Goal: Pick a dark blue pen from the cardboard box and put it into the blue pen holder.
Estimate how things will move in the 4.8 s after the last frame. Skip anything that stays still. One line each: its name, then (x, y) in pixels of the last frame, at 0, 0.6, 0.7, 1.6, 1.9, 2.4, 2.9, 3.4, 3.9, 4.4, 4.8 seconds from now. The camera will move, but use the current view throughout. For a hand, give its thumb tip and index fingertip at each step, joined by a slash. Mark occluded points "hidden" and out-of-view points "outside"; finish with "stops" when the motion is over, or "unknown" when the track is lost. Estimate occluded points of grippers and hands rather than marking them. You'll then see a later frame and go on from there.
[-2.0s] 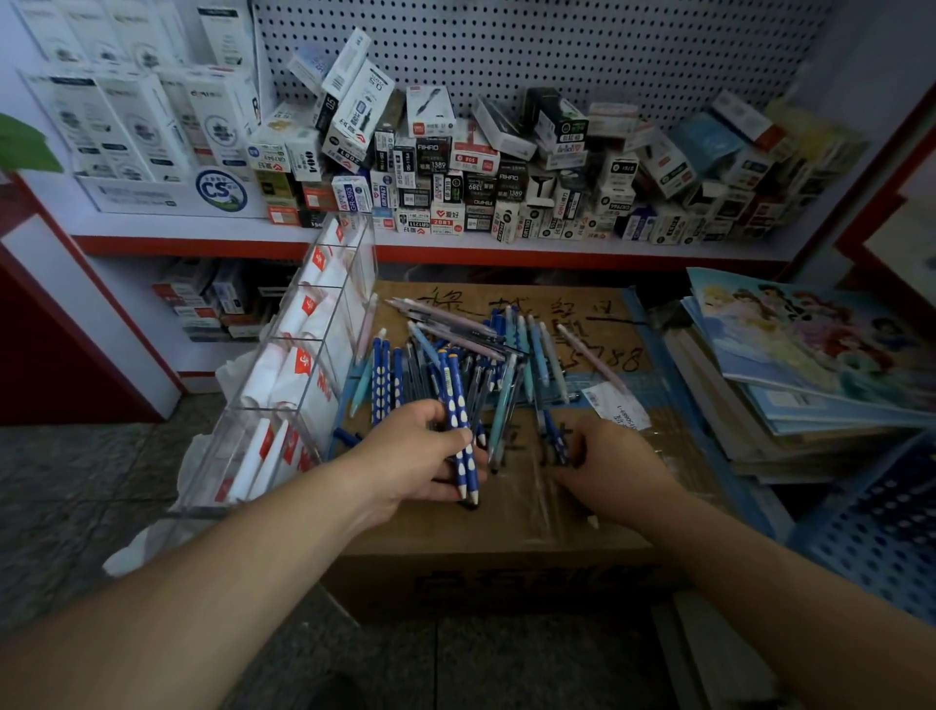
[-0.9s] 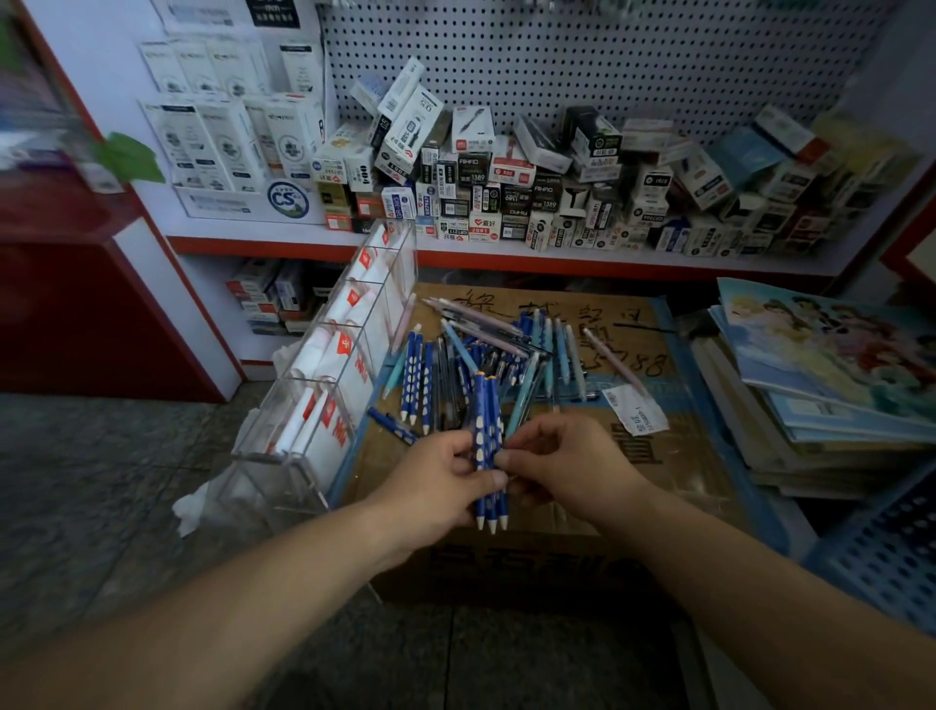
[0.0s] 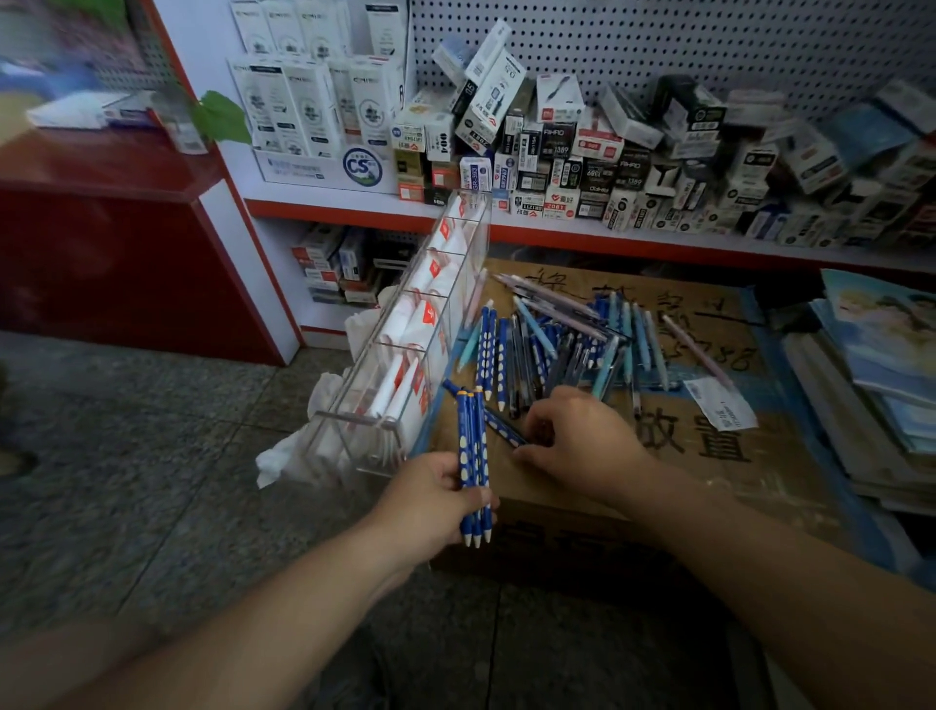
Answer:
bunch of dark blue spotted pens: (472, 467) (479, 452) (480, 446) (483, 454) (482, 451) (484, 452) (493, 431) (664, 434) outside outside outside
dark blue spotted pen: (494, 420) (508, 406) (509, 434) hidden hidden hidden hidden hidden hidden hidden hidden
dark blue spotted pen: (502, 363) (502, 363) (502, 363) (502, 363) (502, 363) (503, 364) (544, 331) (797, 414) outside outside outside
left hand: (486, 497)/(493, 482) (496, 473)/(506, 457) (502, 466)/(510, 447) (507, 484)/(503, 459) (505, 481)/(501, 453) (507, 485)/(503, 460) (516, 462)/(511, 440) (700, 473)/(694, 445) outside outside outside
right hand: (509, 449)/(525, 435) (535, 445)/(547, 458) (531, 475)/(541, 480) (546, 400)/(547, 407) (489, 381)/(504, 378) (497, 390)/(528, 394) (545, 361)/(553, 372) (781, 453)/(782, 468) outside outside outside

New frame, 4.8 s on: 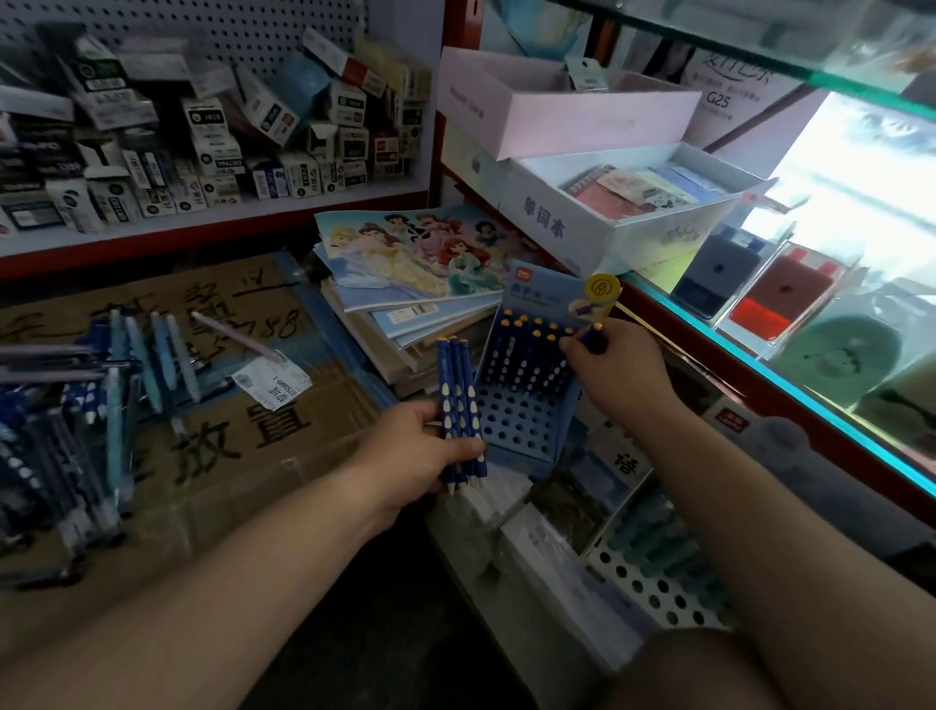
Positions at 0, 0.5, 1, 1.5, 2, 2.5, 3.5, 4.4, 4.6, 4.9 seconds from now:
bunch of dark blue spotted pens: (461, 411) (464, 415) (469, 418) (482, 422) (461, 406) (466, 410) (472, 411) (439, 415) stops
dark blue spotted pen: (582, 345) (575, 351) (566, 356) hidden hidden hidden hidden hidden hidden hidden
dark blue spotted pen: hidden hidden hidden hidden hidden hidden hidden (510, 349) (503, 358) (497, 363)
left hand: (485, 448)/(479, 421) (487, 453)/(482, 424) (492, 455)/(486, 427) (501, 461)/(497, 431) (486, 442)/(483, 421) (489, 446)/(487, 422) (492, 453)/(491, 429) (477, 450)/(463, 416) (471, 445)/(459, 413) (468, 451)/(457, 417)
right hand: (565, 335)/(570, 349) (565, 331)/(572, 335) (566, 334)/(574, 319) (527, 327)/(533, 340) (570, 322)/(568, 322) (585, 335)/(583, 317) (524, 330)/(524, 335) (515, 331)/(519, 340) (508, 341)/(516, 352) (501, 341)/(507, 355)

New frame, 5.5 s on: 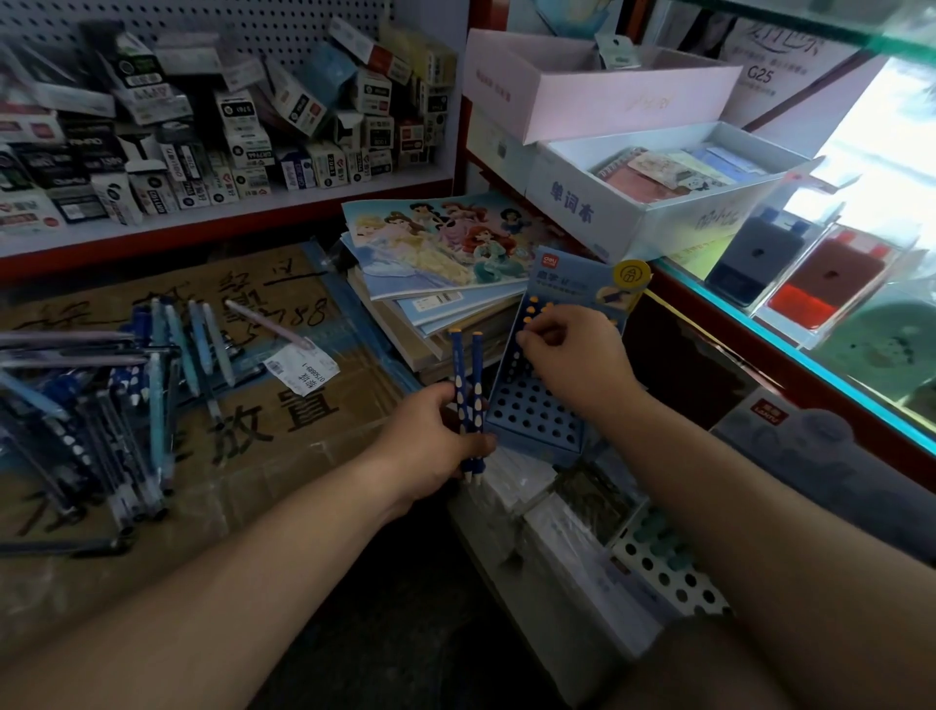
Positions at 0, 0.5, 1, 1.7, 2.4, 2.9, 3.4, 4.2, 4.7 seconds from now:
bunch of dark blue spotted pens: (469, 404) (462, 395) (468, 393) (470, 390) (486, 385) (571, 340) (563, 345) (561, 351) hidden
left hand: (498, 442)/(490, 406) (495, 433)/(495, 403) (494, 432)/(484, 402) (492, 430)/(470, 402) (499, 425)/(495, 402) (503, 423)/(496, 390) (497, 444)/(499, 396) (500, 442)/(502, 400) (482, 417)/(484, 383)
right hand: (523, 327)/(524, 334) (547, 303)/(542, 315) (549, 310)/(555, 324) (537, 324)/(555, 323) (507, 329)/(517, 352) (577, 304)/(579, 318) (564, 317)/(572, 326) (550, 328)/(567, 340) (511, 361)/(528, 383)

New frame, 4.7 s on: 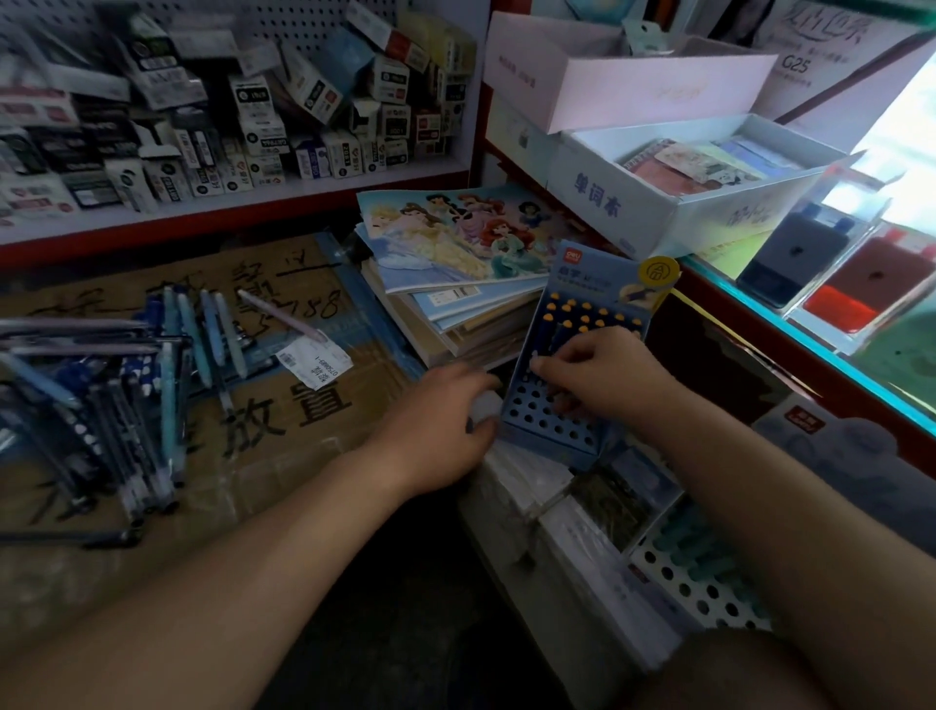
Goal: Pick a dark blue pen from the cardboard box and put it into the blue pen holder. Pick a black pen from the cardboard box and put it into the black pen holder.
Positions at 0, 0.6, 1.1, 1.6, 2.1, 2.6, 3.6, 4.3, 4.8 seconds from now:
bunch of black pens: hidden hidden hidden (130, 457) (40, 488) (28, 513) (41, 522) (4, 517) (10, 516)
black pen: hidden hidden hidden hidden hidden hidden (182, 439) (17, 512) hidden
left hand: (498, 416)/(501, 381) (208, 525)/(133, 393) (93, 537)/outside (57, 565)/outside (45, 501)/(58, 503) (50, 519)/(61, 499) (68, 540)/(75, 513) (32, 535)/(65, 490) (48, 558)/(58, 506)
right hand: (530, 359)/(546, 382) (271, 502)/(265, 382) (134, 534)/(112, 426) (153, 480)/(154, 469) (69, 543)/(87, 503) (156, 438)/(180, 429) (160, 456)/(184, 426) (30, 521)/(36, 531) (118, 460)/(131, 443)

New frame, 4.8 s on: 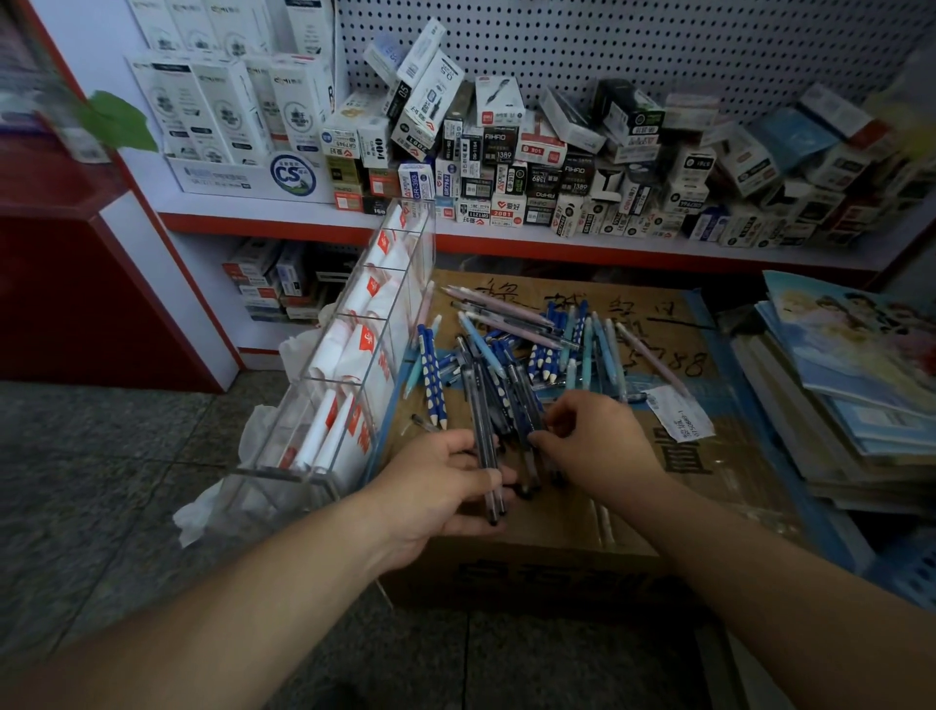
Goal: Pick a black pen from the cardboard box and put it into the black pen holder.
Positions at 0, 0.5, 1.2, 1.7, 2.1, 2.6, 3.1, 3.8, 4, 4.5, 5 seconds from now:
bunch of black pens: (486, 439) (480, 432) (481, 438) (479, 434) (479, 440) (470, 432) (469, 431) (576, 426) (682, 431) outside hidden
black pen: hidden hidden (530, 423) (513, 403) (495, 431) hidden hidden hidden hidden hidden hidden
black pen: hidden hidden hidden hidden hidden (514, 439) (522, 431) (677, 424) (869, 437) hidden hidden
left hand: (501, 483)/(506, 447) (496, 469)/(505, 443) (503, 488)/(506, 461) (500, 485)/(508, 460) (507, 492)/(511, 458) (494, 484)/(497, 456) (493, 485)/(494, 459) (605, 485)/(606, 453) (714, 497)/(710, 466) outside unknown
right hand: (533, 429)/(546, 421) (530, 411)/(540, 409) (530, 430)/(547, 429) (514, 427)/(521, 415) (492, 455)/(502, 452) (507, 438)/(535, 431) (527, 450)/(534, 434) (668, 437)/(673, 442) (841, 448)/(850, 459) outside unknown

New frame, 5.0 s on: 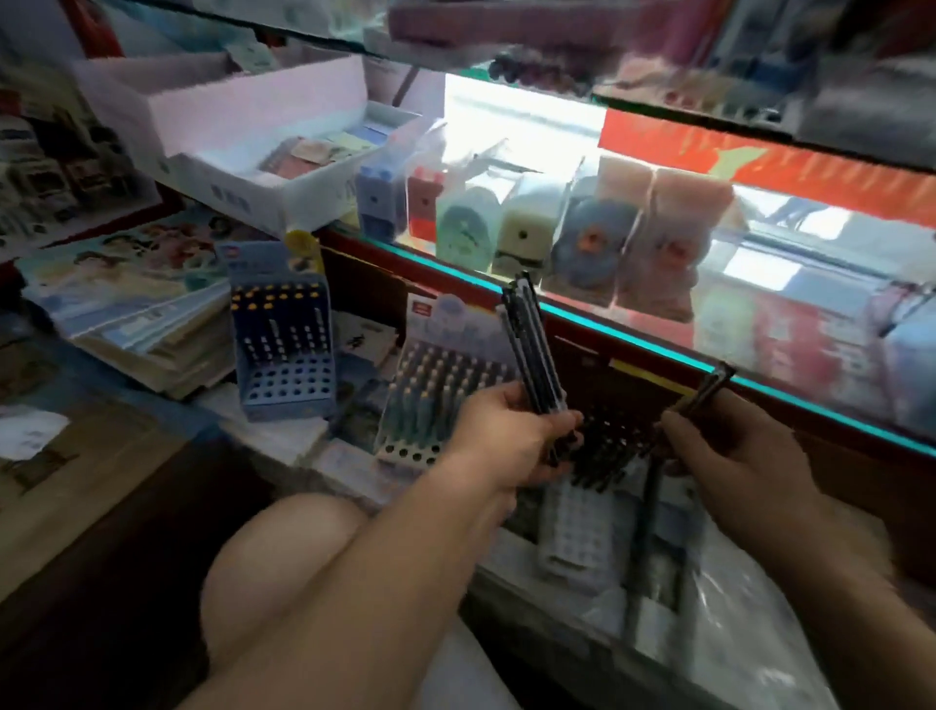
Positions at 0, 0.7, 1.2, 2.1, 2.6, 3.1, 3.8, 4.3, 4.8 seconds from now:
bunch of black pens: (537, 366) (528, 442) (532, 444) (542, 448) (573, 465) (532, 448) (534, 447) (535, 451) (578, 463)
black pen: (687, 407) (613, 433) (605, 431) (591, 437) hidden hidden hidden hidden hidden
black pen: hidden hidden hidden hidden (598, 442) (608, 453) (600, 453) (588, 461) hidden
left hand: (572, 421)/(569, 402) (556, 494)/(557, 480) (564, 496)/(560, 480) (571, 496)/(570, 475) (582, 512)/(588, 494) (552, 499)/(555, 481) (554, 498)/(558, 477) (557, 497)/(558, 477) (590, 522)/(596, 497)
right hand: (654, 413)/(660, 420) (598, 434)/(601, 434) (590, 422)/(602, 437) (587, 420)/(582, 416) (605, 397)/(593, 379) (619, 425)/(616, 406) (612, 431)/(610, 412) (590, 444)/(595, 433) (603, 407)/(602, 384)

